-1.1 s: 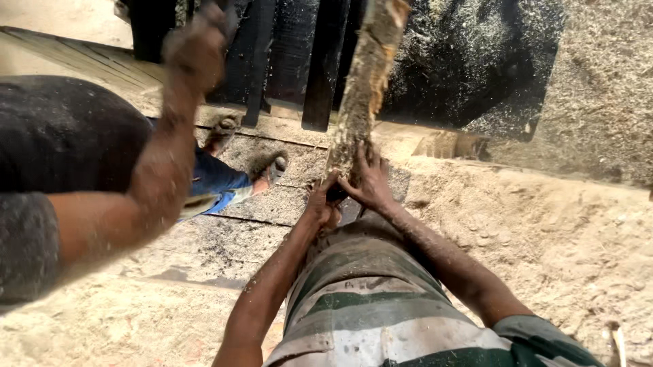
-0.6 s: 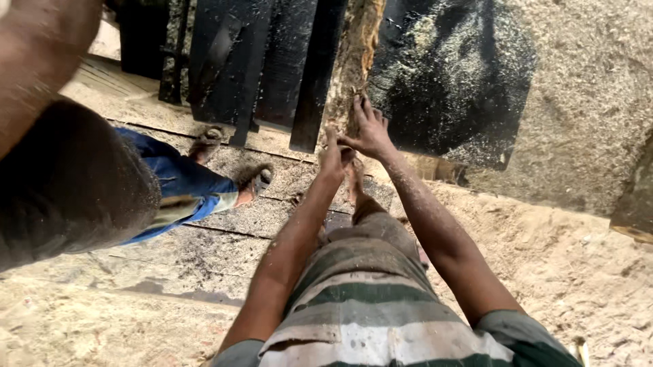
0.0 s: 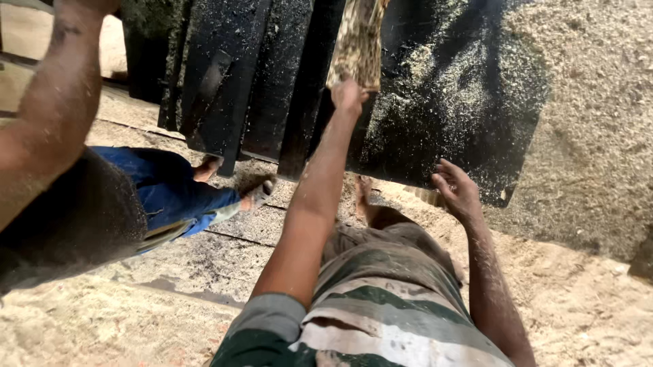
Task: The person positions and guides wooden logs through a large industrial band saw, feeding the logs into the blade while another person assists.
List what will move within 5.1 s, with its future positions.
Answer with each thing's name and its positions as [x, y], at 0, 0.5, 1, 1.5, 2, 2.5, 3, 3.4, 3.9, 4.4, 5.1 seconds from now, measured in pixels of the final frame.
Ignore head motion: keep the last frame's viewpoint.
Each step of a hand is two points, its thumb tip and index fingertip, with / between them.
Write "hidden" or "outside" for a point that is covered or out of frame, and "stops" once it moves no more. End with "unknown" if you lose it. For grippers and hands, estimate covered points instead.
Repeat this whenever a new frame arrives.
long pale slightly curved log: hidden hidden hidden outside outside outside [633, 126] [602, 108] [533, 66] [452, 21] [448, 31]
left hand: [343, 70]/[356, 82] [315, 216]/[313, 218] [306, 267]/[305, 273] [319, 214]/[315, 216] [344, 221]/[336, 226] [365, 210]/[351, 211] [504, 216]/[488, 194] [530, 232]/[513, 188] [459, 191]/[441, 154] [406, 157]/[361, 126] [439, 154]/[397, 145]
right hand: [433, 180]/[440, 162] [426, 150]/[454, 126] [547, 240]/[574, 267] [592, 281]/[586, 282] outside [594, 191]/outside [559, 160]/[589, 145] [545, 133]/[583, 130] [519, 146]/[513, 136] [507, 180]/[499, 170] [483, 158]/[477, 148]

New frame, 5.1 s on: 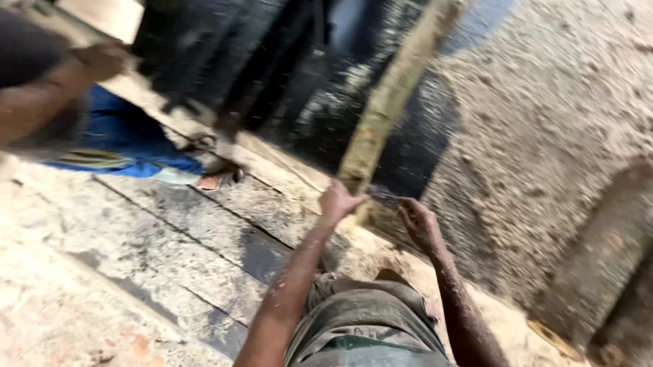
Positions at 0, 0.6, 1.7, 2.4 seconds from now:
long pale slightly curved log: [393, 92] [431, 104] [384, 166] [326, 178]
left hand: [369, 200]/[334, 183] [395, 203]/[393, 200] [321, 277]/[317, 275] [270, 329]/[277, 316]
right hand: [400, 209]/[398, 199] [381, 186]/[404, 186] [321, 243]/[350, 222] [255, 302]/[297, 276]

